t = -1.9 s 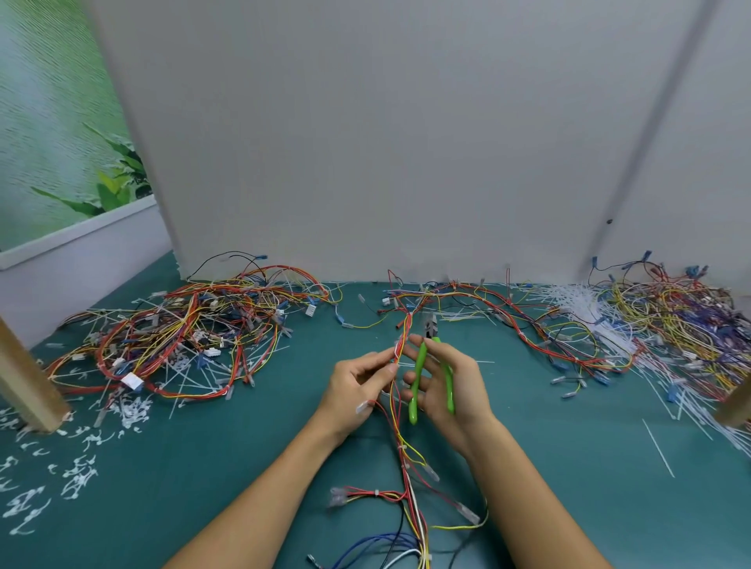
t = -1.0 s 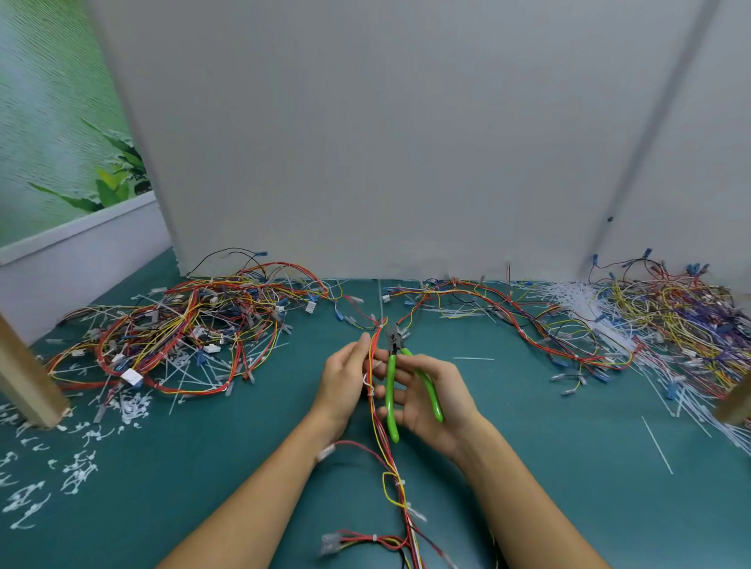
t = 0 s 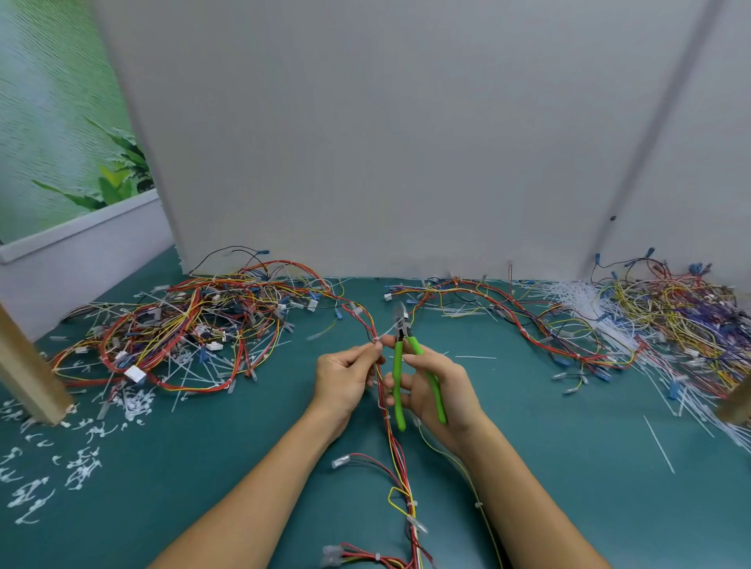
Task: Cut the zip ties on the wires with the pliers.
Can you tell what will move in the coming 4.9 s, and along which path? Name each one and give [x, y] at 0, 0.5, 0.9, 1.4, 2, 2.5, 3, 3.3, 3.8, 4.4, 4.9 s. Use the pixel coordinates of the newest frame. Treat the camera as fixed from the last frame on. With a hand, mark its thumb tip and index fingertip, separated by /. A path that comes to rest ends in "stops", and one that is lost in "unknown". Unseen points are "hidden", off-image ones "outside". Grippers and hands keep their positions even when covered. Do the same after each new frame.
green-handled cutting pliers: [411, 358] [413, 356] [414, 357] [415, 362] [411, 356] [414, 355] [422, 355] [436, 352] [484, 339] [413, 369] [410, 368]
left hand: [378, 345]/[385, 344] [395, 345]/[397, 355] [385, 349]/[385, 357] [381, 350]/[385, 359] [379, 352]/[382, 355] [383, 351]/[379, 356] [385, 350]/[374, 356] [383, 343]/[383, 359] [365, 340]/[369, 346] stops
right hand: [399, 361]/[376, 346] [400, 355]/[381, 345] [404, 357]/[384, 347] [403, 359]/[389, 350] [400, 355]/[383, 346] [402, 352]/[388, 345] [409, 349]/[393, 340] [421, 344]/[409, 335] [472, 339]/[467, 325] [412, 387]/[400, 350] [411, 387]/[394, 348]

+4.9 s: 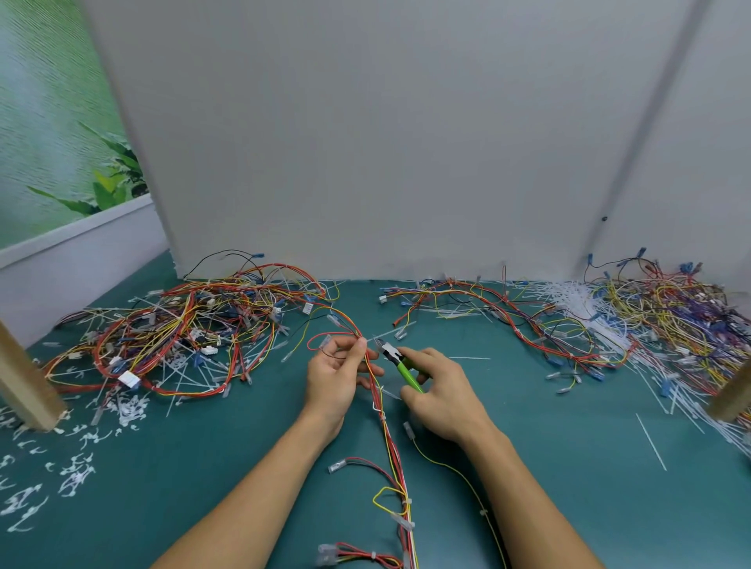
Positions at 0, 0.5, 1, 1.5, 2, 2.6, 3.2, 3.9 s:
green-handled cutting pliers: [405, 370] [409, 366] [398, 369] [398, 370] [398, 370] [394, 375] [389, 368] [392, 368]
left hand: [363, 342]/[363, 345] [368, 347]/[370, 340] [374, 351]/[376, 343] [374, 353]/[377, 342] [377, 349]/[379, 347] [375, 346]/[384, 350] [365, 342]/[375, 340] [368, 351]/[377, 334]
right hand: [406, 388]/[389, 350] [404, 376]/[392, 357] [392, 378]/[387, 369] [392, 380]/[395, 387] [395, 379]/[393, 382] [387, 381]/[387, 386] [379, 373]/[383, 376] [382, 375]/[390, 392]

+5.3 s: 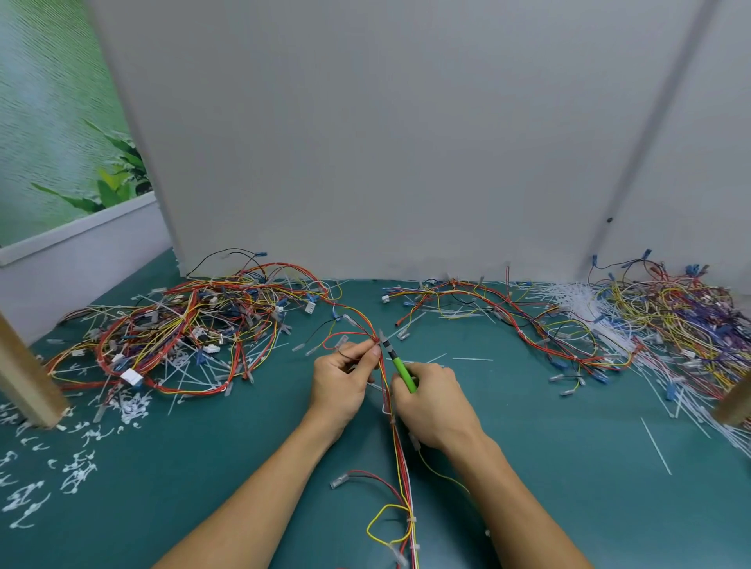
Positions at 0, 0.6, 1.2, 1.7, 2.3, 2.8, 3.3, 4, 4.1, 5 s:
right hand: [398, 376]/[399, 397] [398, 379]/[402, 394] [401, 379]/[402, 392] [397, 379]/[396, 390] [390, 370]/[400, 399] [386, 369]/[396, 395] [389, 368]/[396, 394] [389, 366]/[399, 395] [391, 365]/[401, 397] [391, 360]/[400, 396]

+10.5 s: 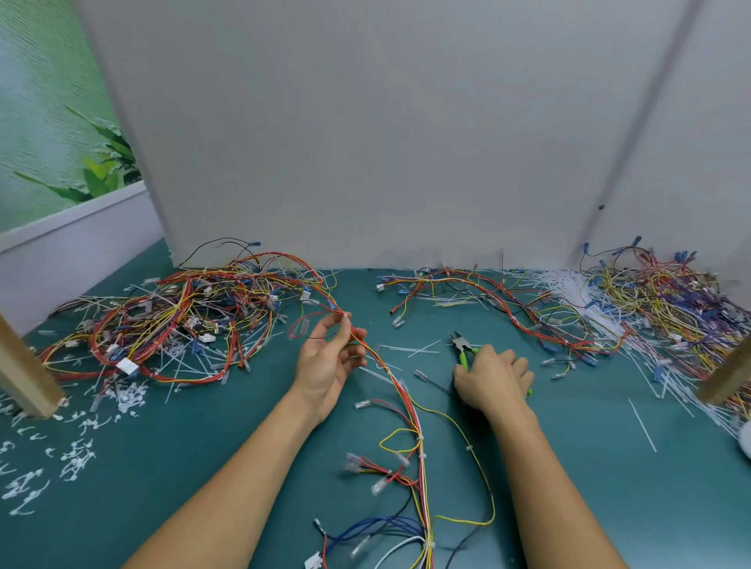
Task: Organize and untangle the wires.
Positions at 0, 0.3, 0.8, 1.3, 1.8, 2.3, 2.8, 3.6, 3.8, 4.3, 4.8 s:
multicolored wire harness: [413, 417] [414, 416] [434, 439] [429, 435] [433, 435] [418, 423] [410, 413] [415, 405] [401, 398] [391, 397] [372, 392]
left hand: [349, 321]/[351, 317] [359, 327]/[362, 319] [386, 350]/[393, 343] [380, 347]/[385, 339] [373, 335]/[380, 345] [347, 317]/[363, 322] [350, 322]/[355, 323] [382, 338]/[388, 354] [369, 329]/[373, 347] [368, 331]/[375, 340] [345, 319]/[356, 332]
right hand: [463, 364]/[485, 364] [464, 364]/[485, 366] [386, 349]/[390, 335] [392, 353]/[390, 338] [383, 353]/[381, 341] [382, 359]/[385, 364] [386, 366]/[387, 371] [388, 354]/[384, 367] [381, 365]/[381, 376] [368, 377]/[377, 384] [368, 393]/[370, 401]

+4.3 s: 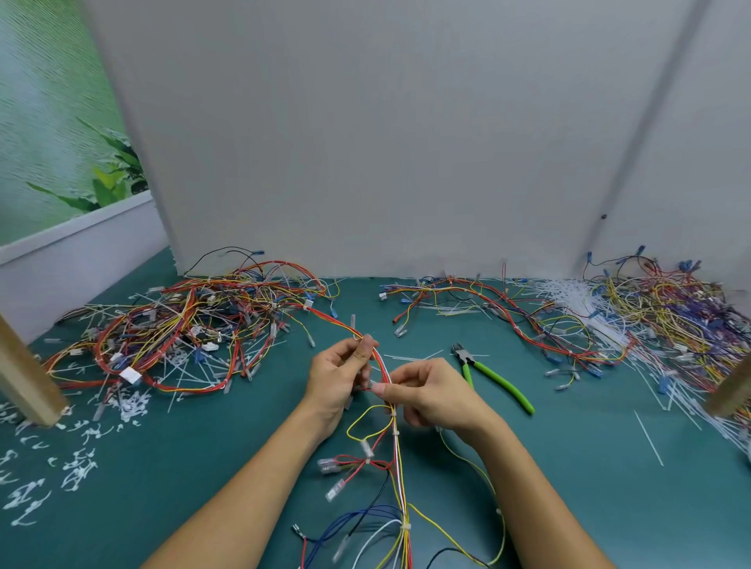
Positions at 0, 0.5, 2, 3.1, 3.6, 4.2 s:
multicolored wire harness: [393, 408] [374, 402] [399, 388] [415, 365] [408, 363] [413, 358]
left hand: [370, 341]/[377, 350] [348, 329]/[358, 341] [387, 354]/[391, 364] [382, 348]/[392, 370] [360, 328]/[378, 354] [397, 368]/[391, 360]
right hand: [370, 387]/[380, 395] [371, 404]/[372, 412] [389, 364]/[387, 379] [422, 340]/[404, 361] [407, 353]/[400, 363] [412, 347]/[406, 355]

